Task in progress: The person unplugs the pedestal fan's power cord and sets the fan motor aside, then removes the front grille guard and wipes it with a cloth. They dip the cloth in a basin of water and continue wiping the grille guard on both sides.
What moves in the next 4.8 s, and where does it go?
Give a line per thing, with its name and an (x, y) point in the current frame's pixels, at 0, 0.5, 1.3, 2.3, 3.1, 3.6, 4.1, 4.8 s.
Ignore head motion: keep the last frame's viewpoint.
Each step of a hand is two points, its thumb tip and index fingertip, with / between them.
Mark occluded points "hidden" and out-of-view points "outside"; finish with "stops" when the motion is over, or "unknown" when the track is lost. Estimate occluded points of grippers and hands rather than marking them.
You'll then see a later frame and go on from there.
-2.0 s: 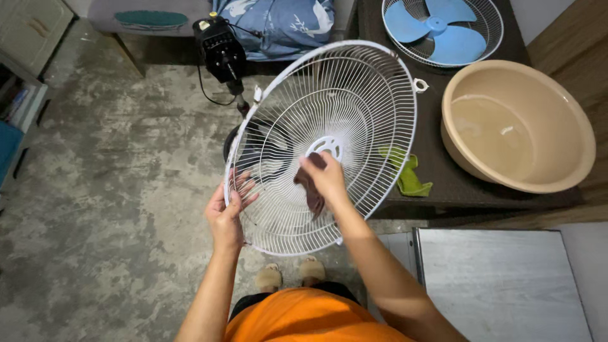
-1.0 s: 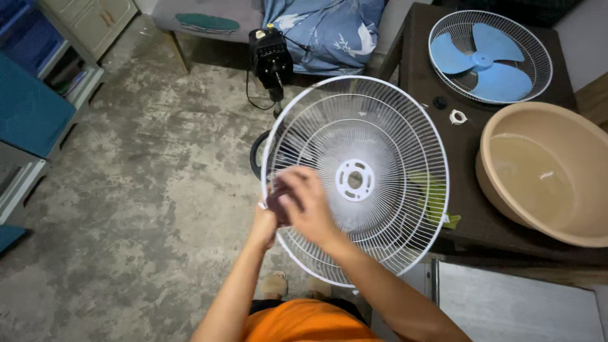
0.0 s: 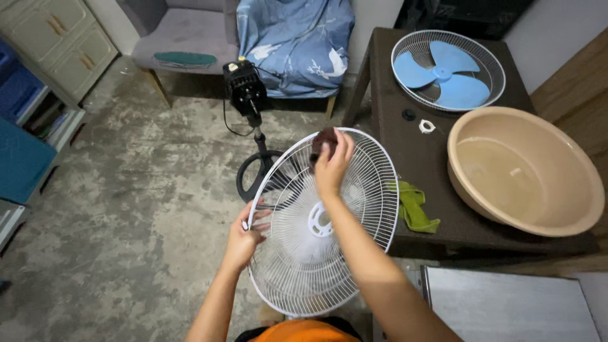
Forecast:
white wire fan grille: (323, 220) (343, 220) (342, 217) (336, 209) (331, 208) (341, 215) (333, 216) (336, 211)
dark brown cloth: (323, 145) (324, 170) (320, 159) (332, 171) (337, 161) (320, 171) (333, 178) (330, 176)
left hand: (258, 237)/(261, 201) (271, 238)/(279, 199) (273, 240)/(277, 204) (272, 232)/(274, 196) (256, 245)/(258, 201) (262, 249)/(267, 206) (260, 243)/(264, 204) (260, 244)/(260, 202)
right hand: (326, 144)/(333, 132) (318, 180)/(315, 163) (318, 165)/(320, 160) (345, 165)/(348, 159) (341, 175)/(334, 164) (328, 191)/(316, 172) (335, 192)/(335, 173) (323, 198)/(326, 173)

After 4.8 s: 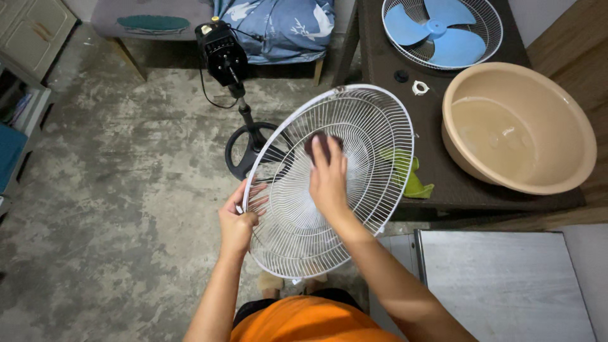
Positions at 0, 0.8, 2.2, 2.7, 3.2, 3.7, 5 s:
white wire fan grille: (330, 182) (306, 164) (300, 180) (313, 156) (305, 158) (365, 112) (475, 137)
dark brown cloth: (321, 147) (295, 210) (313, 177) (371, 176) (365, 207) (472, 195) (489, 157)
left hand: (253, 220)/(250, 179) (235, 219)/(224, 179) (267, 210)/(276, 180) (222, 197)/(230, 211) (206, 180)/(219, 192) (257, 134)/(268, 152) (384, 139)/(396, 153)
right hand: (315, 170)/(317, 144) (302, 212)/(288, 210) (329, 140)/(324, 140) (393, 153)/(377, 147) (398, 178)/(384, 168) (493, 174)/(498, 170) (498, 162)/(487, 148)

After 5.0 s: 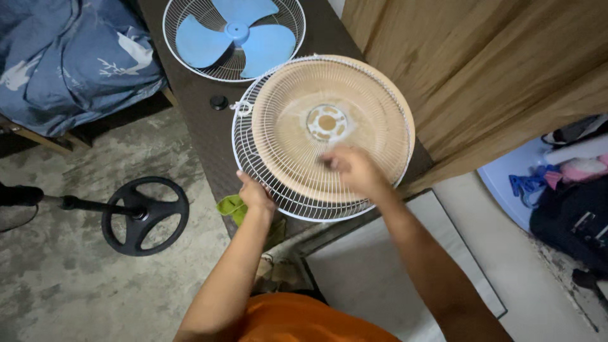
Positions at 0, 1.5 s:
dark brown cloth: (330, 162) (334, 179)
left hand: (240, 171)/(258, 179) (270, 169)/(251, 173)
right hand: (339, 165)/(324, 154) (300, 179)/(284, 168)

